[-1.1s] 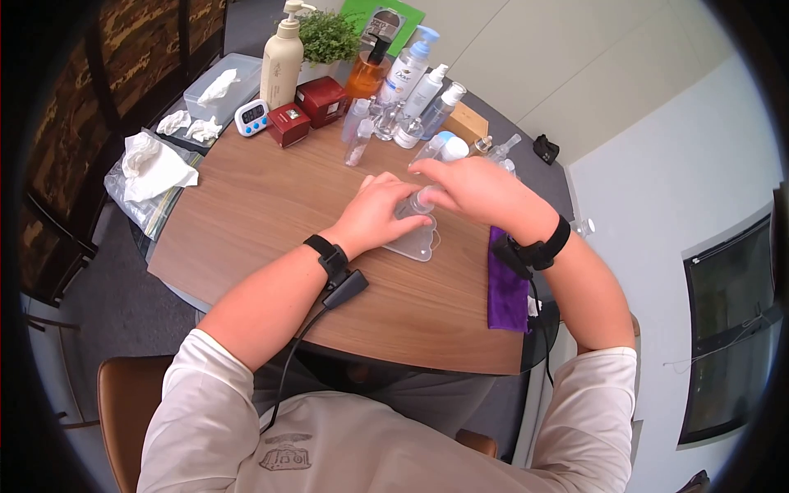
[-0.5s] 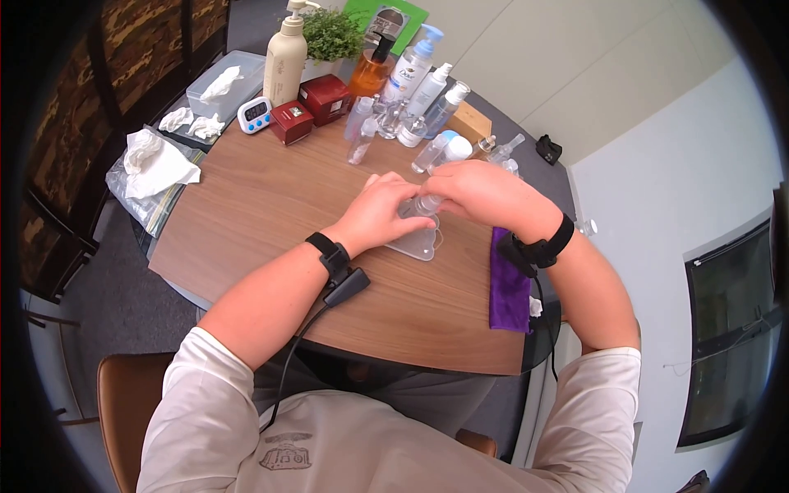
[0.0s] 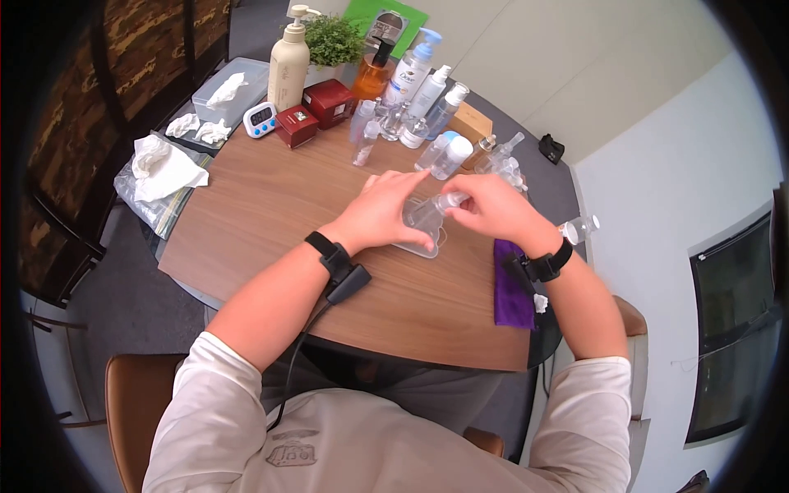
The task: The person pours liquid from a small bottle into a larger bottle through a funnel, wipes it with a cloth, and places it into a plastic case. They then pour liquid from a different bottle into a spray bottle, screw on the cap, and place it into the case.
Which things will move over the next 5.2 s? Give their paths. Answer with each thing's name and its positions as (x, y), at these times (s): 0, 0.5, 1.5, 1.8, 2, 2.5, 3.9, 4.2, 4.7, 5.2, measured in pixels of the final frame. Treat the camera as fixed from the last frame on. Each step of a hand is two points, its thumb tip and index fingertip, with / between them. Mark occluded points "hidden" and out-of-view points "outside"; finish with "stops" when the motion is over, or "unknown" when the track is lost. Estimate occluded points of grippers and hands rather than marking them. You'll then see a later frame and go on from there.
clear plastic spray bottle: (433, 211) (525, 257) (524, 256) (523, 247) (522, 239) (537, 258) (537, 269) (523, 264) (523, 251) (537, 262)
left hand: (428, 242)/(425, 178) (424, 238)/(419, 169) (421, 230)/(415, 173) (419, 227)/(415, 172) (420, 226)/(416, 173) (422, 224)/(418, 174) (419, 222)/(413, 174) (420, 220)/(413, 174) (413, 216)/(406, 171) (411, 260)/(422, 183)
right hand: (452, 215)/(448, 198) (539, 272)/(542, 269) (528, 249)/(524, 238) (521, 229)/(517, 220) (532, 220)/(529, 220) (559, 258)/(554, 256) (542, 290)/(553, 293) (515, 292)/(518, 293) (517, 228)/(529, 225) (554, 261)/(554, 251)

